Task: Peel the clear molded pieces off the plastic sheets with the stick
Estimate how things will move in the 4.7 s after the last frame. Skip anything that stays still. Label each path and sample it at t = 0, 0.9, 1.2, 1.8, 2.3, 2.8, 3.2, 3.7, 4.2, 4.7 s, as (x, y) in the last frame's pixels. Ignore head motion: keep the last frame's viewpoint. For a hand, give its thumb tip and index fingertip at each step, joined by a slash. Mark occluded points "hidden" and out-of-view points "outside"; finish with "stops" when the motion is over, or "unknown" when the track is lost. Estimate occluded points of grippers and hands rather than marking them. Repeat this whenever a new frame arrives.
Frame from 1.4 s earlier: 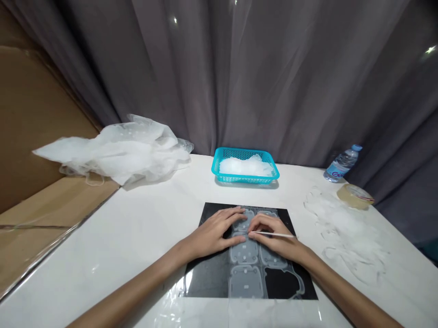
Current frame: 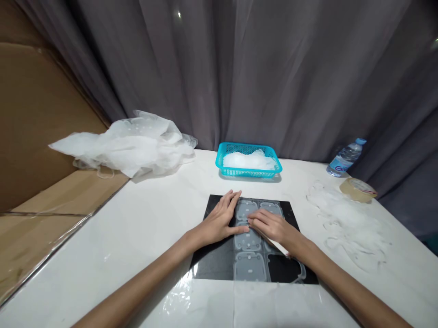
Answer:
white pen-like stick: (275, 244) (281, 192) (278, 177) (262, 210) (267, 212) (261, 209) (262, 216) (257, 219) (265, 207) (279, 205)
clear molded plastic sheet: (264, 252) (264, 252) (264, 252) (264, 252) (264, 241) (265, 238) stops
clear molded plastic piece: (246, 210) (249, 202) (244, 196) (241, 200) (233, 190) (235, 197) (233, 202) (235, 205) (236, 196) (248, 198)
left hand: (249, 230)/(244, 190) (254, 209)/(252, 198) (249, 192)/(243, 195) (253, 194)/(250, 199) (236, 177)/(229, 183) (249, 198)/(237, 192) (247, 197)/(248, 194) (246, 197)/(243, 202) (242, 181)/(239, 187) (250, 191)/(246, 193)
right hand: (252, 233)/(246, 231) (259, 194)/(254, 198) (270, 180)/(259, 188) (255, 197)/(255, 201) (261, 203)/(262, 205) (247, 203)/(247, 199) (247, 208)/(248, 206) (250, 205)/(251, 210) (253, 196)/(253, 192) (258, 191)/(261, 196)

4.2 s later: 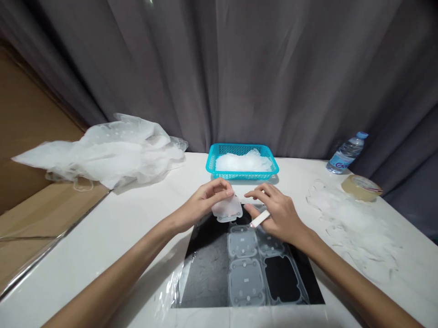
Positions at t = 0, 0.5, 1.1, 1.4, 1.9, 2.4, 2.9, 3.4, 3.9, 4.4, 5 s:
white pen-like stick: (261, 218) (275, 220) (280, 210) (279, 212) (284, 211) (278, 216) (276, 221) (269, 224) (276, 232) (282, 237) (278, 233)
clear molded plastic piece: (227, 207) (239, 212) (242, 208) (244, 211) (248, 205) (250, 211) (250, 211) (244, 206) (247, 208) (248, 210) (248, 217)
left hand: (233, 191)/(231, 196) (241, 204)/(237, 205) (237, 214)/(237, 206) (241, 221)/(241, 212) (239, 203)/(245, 207) (245, 208)/(249, 210) (247, 210)/(246, 210) (249, 210)/(249, 207) (244, 211)/(258, 206) (246, 210)/(262, 206) (249, 212)/(252, 216)
right hand: (247, 206)/(246, 201) (250, 203)/(254, 210) (253, 204)/(260, 208) (254, 205)/(260, 208) (259, 206)/(262, 207) (258, 210)/(260, 205) (259, 212)/(263, 211) (257, 206)/(259, 207) (263, 207)/(260, 211) (265, 210)/(258, 208) (258, 213)/(258, 211)

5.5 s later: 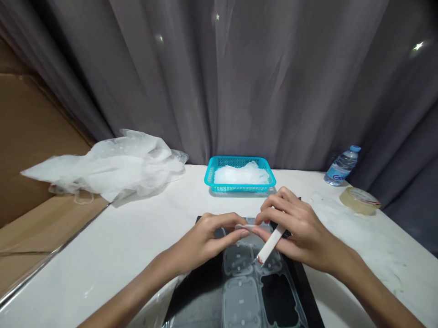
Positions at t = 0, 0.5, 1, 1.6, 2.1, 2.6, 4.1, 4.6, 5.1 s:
white pen-like stick: (270, 245) (266, 245) (261, 238) (262, 235) (261, 231) (265, 222) (296, 277) (297, 246) (296, 255)
clear molded plastic sheet: (256, 275) (256, 275) (256, 275) (256, 275) (256, 275) (256, 274) (247, 295) (247, 291) (246, 287)
clear molded plastic piece: (248, 230) (245, 228) (243, 223) (233, 219) (229, 172) hidden hidden hidden hidden
clear molded plastic piece: (257, 233) (257, 233) (257, 233) (257, 233) (257, 233) (258, 228) (262, 244) (260, 239) (260, 239)
clear molded plastic piece: (270, 260) (270, 260) (270, 260) (270, 260) (270, 260) (269, 255) (263, 281) (261, 279) (261, 272)
left hand: (246, 231)/(250, 234) (242, 231)/(244, 232) (239, 227)/(244, 226) (239, 224)/(245, 216) (237, 179)/(232, 163) (243, 249)/(240, 241) (245, 278)/(249, 259) (259, 263)/(261, 242) (267, 268)/(265, 227)
right hand: (257, 228)/(260, 226) (254, 230)/(259, 231) (253, 225)/(258, 225) (247, 228)/(258, 223) (247, 231)/(264, 229) (258, 212)/(262, 215) (283, 264)/(295, 287) (271, 246)/(272, 253) (267, 253)/(269, 257)

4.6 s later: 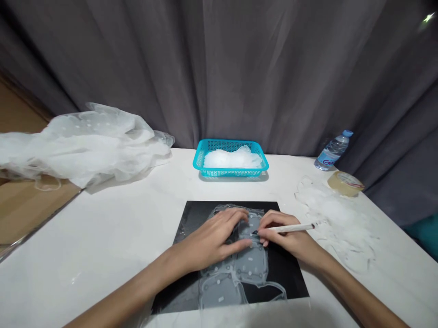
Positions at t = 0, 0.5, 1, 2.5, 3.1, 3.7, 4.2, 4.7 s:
white pen-like stick: (286, 229) (284, 237) (281, 241) (301, 210) (313, 208) (302, 228) (305, 234) (287, 244)
clear molded plastic piece: (251, 225) (251, 225) (251, 225) (253, 216) (248, 214) (246, 213) (246, 215) (238, 210)
left hand: (249, 246)/(250, 226) (256, 250)/(254, 212) (254, 246)/(253, 213) (257, 226)/(254, 219) (243, 208)/(245, 217) (244, 203)/(244, 216) (243, 208)/(248, 213) (237, 201)/(238, 206)
right hand: (261, 230)/(261, 236) (257, 236)/(258, 240) (257, 240)/(255, 242) (274, 205)/(270, 204) (303, 186)/(281, 212) (264, 214)/(261, 227) (263, 219)/(263, 232) (265, 212)/(267, 221)

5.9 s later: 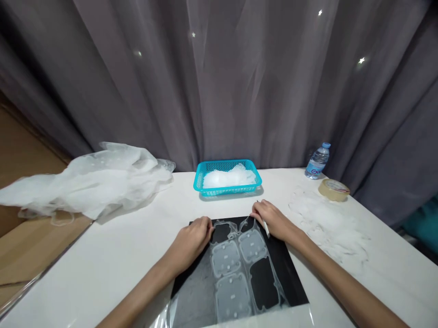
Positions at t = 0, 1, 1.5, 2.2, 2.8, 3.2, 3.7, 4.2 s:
white pen-like stick: (264, 225) (281, 239) (282, 250) (280, 258) (281, 258) (287, 263) (289, 292) (281, 255)
clear molded plastic sheet: (244, 267) (247, 262) (238, 267) (238, 267) (238, 267) (238, 267) (238, 267) (240, 282)
clear molded plastic piece: (252, 245) (253, 235) (250, 239) (250, 239) (250, 239) (250, 239) (250, 239) (249, 234)
left hand: (213, 227)/(211, 234) (255, 270)/(249, 226) (249, 271)/(249, 230) (247, 252)/(254, 238) (248, 252)/(254, 238) (249, 252)/(254, 238) (248, 252)/(254, 230) (244, 252)/(254, 249)
right hand: (254, 214)/(257, 220) (263, 243)/(262, 242) (263, 252)/(261, 255) (259, 257)/(257, 260) (259, 257)/(258, 260) (263, 257)/(262, 262) (260, 260)/(251, 260) (257, 249)/(250, 234)

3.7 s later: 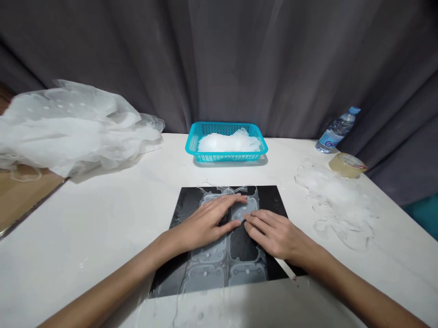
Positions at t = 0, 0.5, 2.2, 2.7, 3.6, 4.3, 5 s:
white pen-like stick: (283, 265) (278, 228) (356, 140) (283, 196) (275, 242) (273, 243) (269, 249)
clear molded plastic sheet: (228, 240) (230, 254) (229, 247) (226, 243) stops
clear molded plastic piece: (244, 210) (243, 205) (315, 127) (242, 222) (237, 217) (237, 209) (234, 213)
left hand: (240, 223)/(249, 200) (236, 223)/(247, 220) (233, 232)/(232, 234) (237, 214)/(238, 208) (237, 215)/(237, 216) (228, 210)/(232, 212) (230, 211)/(234, 213)
right hand: (254, 232)/(243, 231) (251, 220)/(244, 205) (324, 123)/(325, 125) (254, 200)/(245, 204) (251, 214)/(247, 214) (252, 216)/(249, 206) (253, 217)/(247, 212)

